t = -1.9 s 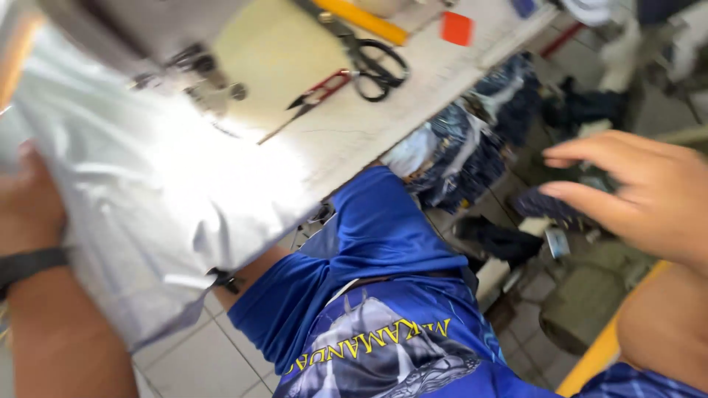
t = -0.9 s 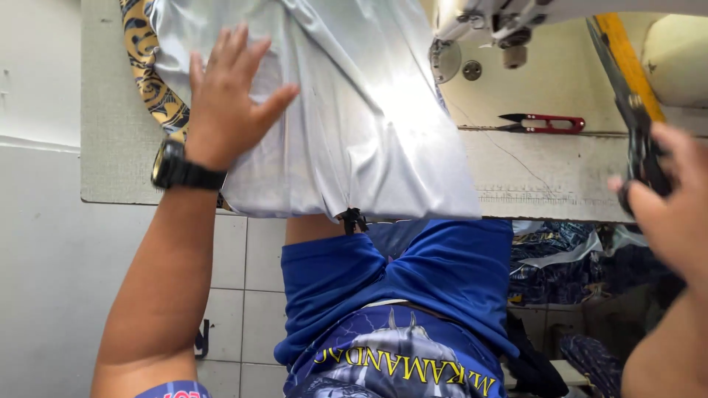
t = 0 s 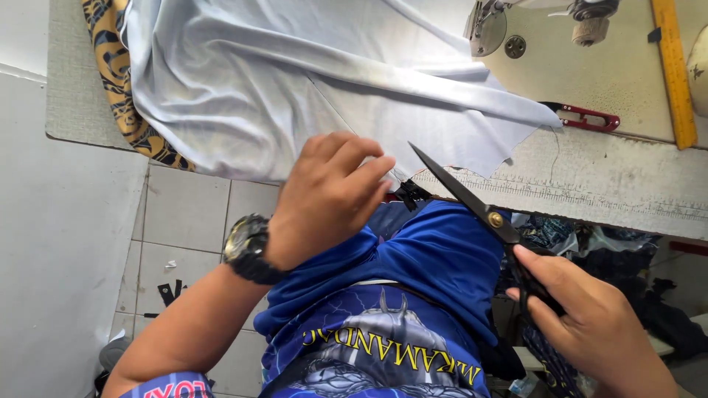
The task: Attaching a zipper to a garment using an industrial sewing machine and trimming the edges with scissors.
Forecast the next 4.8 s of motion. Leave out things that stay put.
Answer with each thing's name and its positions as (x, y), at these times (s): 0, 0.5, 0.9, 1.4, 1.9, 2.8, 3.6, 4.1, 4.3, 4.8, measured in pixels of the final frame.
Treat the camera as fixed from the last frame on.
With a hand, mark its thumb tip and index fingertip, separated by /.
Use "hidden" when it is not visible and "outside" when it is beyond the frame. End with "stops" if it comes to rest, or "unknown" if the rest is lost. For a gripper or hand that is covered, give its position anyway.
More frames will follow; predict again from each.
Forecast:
white garment with gold and navy print: (310, 83) (309, 99) (309, 99) (309, 99) (309, 99) (315, 110) (305, 104) (301, 103) (300, 101) (308, 106)
large black tailor's scissors: (501, 228) (497, 218) (507, 221) (520, 269) (521, 268) (480, 251) (475, 241) (470, 235) (469, 232) (463, 227)
left hand: (387, 179)/(390, 166) (437, 284)/(428, 289) (433, 296)/(427, 300) (404, 206)/(411, 204) (403, 189)/(404, 176) (386, 160)/(390, 111) (386, 198)/(410, 137) (385, 200)/(410, 126) (386, 199)/(411, 124) (368, 153)/(367, 109)
right hand: (528, 296)/(522, 252) (517, 282)/(510, 240) (522, 290)/(524, 243) (537, 320)/(548, 281) (540, 337)/(548, 288) (498, 311)/(502, 268) (499, 307)/(499, 257) (494, 304)/(494, 251) (497, 301)/(493, 251) (487, 296)/(486, 247)

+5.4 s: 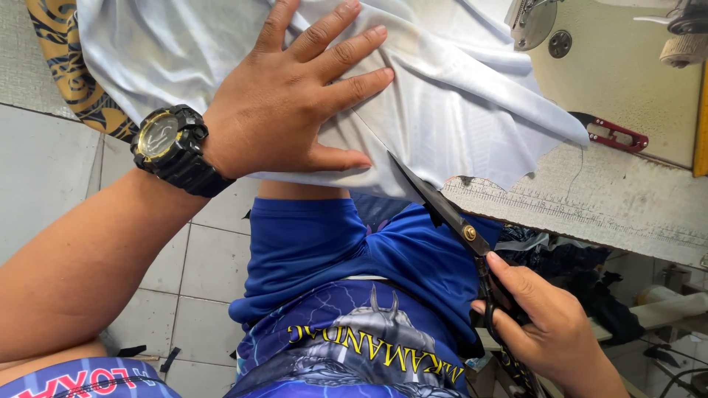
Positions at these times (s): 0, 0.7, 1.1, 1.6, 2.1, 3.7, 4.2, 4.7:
white garment with gold and navy print: (326, 88) (323, 77) (318, 74) (312, 74) (309, 71) (295, 70) (325, 84) (369, 76)
large black tailor's scissors: (472, 237) (467, 228) (461, 218) (458, 210) (446, 201) (438, 181) (574, 252) (685, 147)
left hand: (368, 167)/(386, 77) (373, 183)/(411, 102) (374, 182)/(412, 101) (364, 145)/(374, 88) (340, 124)/(347, 51) (335, 124)/(343, 49) (363, 90)/(376, 41) (365, 80)/(372, 18)
right hand: (485, 305)/(492, 256) (487, 297)/(488, 248) (476, 291)/(479, 239) (470, 284)/(476, 230) (457, 267)/(463, 218) (449, 253)/(454, 199) (566, 330)/(588, 265) (660, 194)/(696, 159)

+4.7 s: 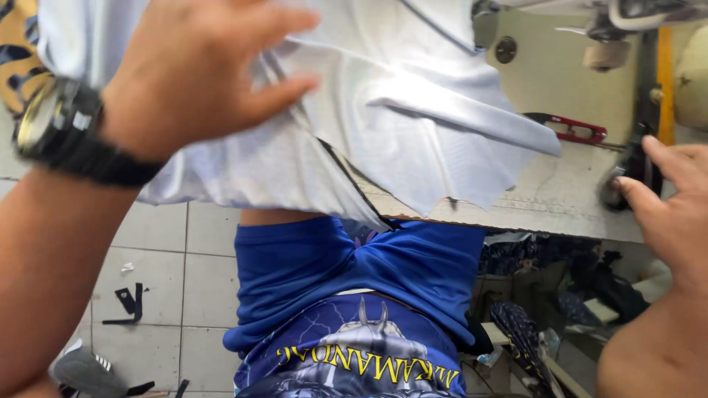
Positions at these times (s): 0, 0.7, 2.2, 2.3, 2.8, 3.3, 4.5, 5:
white garment with gold and navy print: (310, 99) (270, 103) (254, 121) (255, 118) (257, 101) (253, 104) stops
large black tailor's scissors: (642, 127) (589, 172) (589, 172) (589, 172) (589, 172) (589, 172) hidden hidden
red thread snips: (570, 128) (506, 169) (366, 196) (365, 201) (363, 191) (360, 189) stops
left hand: (307, 104)/(303, 43) (301, 173)/(294, 97) (301, 172)/(302, 128) (301, 171)/(303, 127) (299, 163)/(300, 118) stops
right hand: (624, 175)/(654, 138) (489, 180)/(495, 151) (343, 201)/(347, 174) (347, 214)/(352, 189) (343, 197)/(349, 180) (342, 190)/(344, 176) stops

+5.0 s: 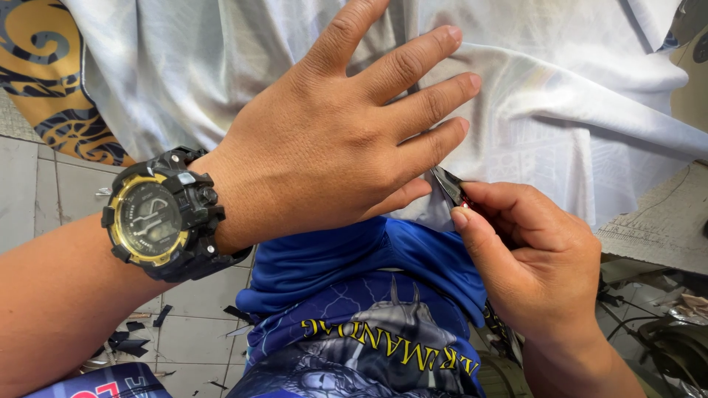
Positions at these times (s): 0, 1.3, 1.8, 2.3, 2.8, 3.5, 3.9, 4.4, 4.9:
white garment with gold and navy print: (376, 88) (377, 88) (383, 91) (381, 93) (379, 93) (378, 88) (394, 112) (440, 97) (473, 64)
red thread snips: (467, 205) (472, 217) (470, 208) (464, 200) (462, 197) (497, 222) (651, 212) outside outside
left hand: (422, 181)/(452, 123) (425, 179)/(452, 123) (428, 176)/(453, 127) (424, 180)/(451, 125) (425, 180)/(453, 123) (426, 181)/(458, 119) (424, 123)/(458, 87) (390, 52)/outside outside
right hand: (459, 214)/(463, 192) (462, 224)/(481, 201) (460, 205)/(481, 196) (458, 199)/(475, 193) (460, 197)/(474, 192) (477, 215)/(510, 203) unknown

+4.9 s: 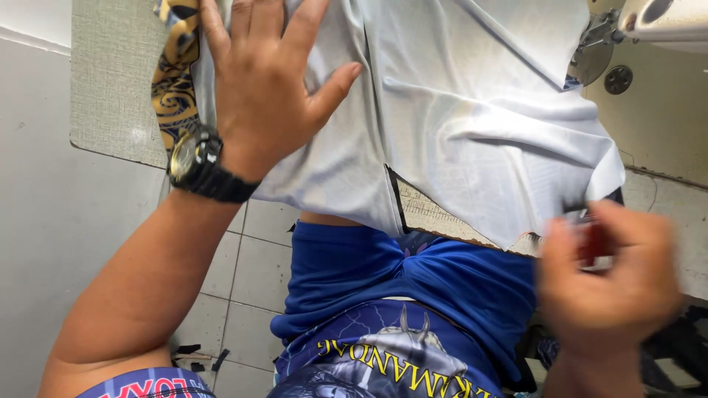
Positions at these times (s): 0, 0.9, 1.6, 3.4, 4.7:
white garment with gold and navy print: (393, 111) (372, 110) (372, 112) (415, 105) (321, 78)
red thread snips: (593, 232) (410, 194) (411, 194) outside outside
left hand: (359, 64)/outside (377, 162)/(380, 145) (379, 162)/(380, 146) outside (375, 148)/(372, 116)
right hand: (561, 214)/(595, 204) (407, 193)/(410, 181) (408, 192)/(409, 182) (413, 233)/(391, 213) (356, 228)/(388, 197)

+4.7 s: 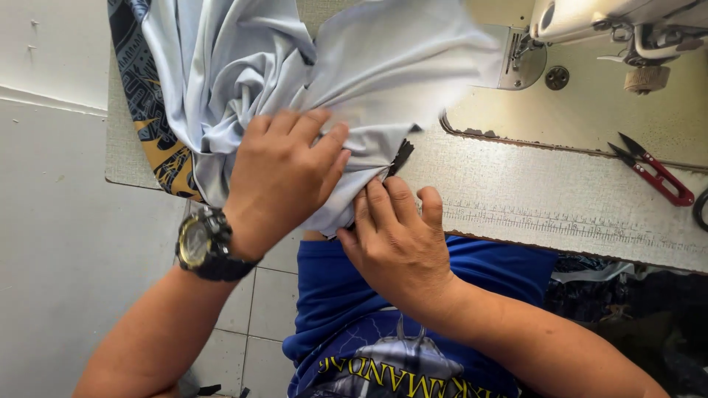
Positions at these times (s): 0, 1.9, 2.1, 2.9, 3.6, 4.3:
white garment with gold and navy print: (299, 99) (377, 109) (395, 94) (391, 88) (388, 78) (364, 75)
left hand: (348, 151)/(343, 125) (360, 96)/(311, 42) unknown
right hand: (341, 222)/(364, 192) (451, 167)/(449, 154) (449, 160)/(452, 141) (450, 159)/(448, 143) (450, 147)/(450, 141) (456, 149)/(456, 136)

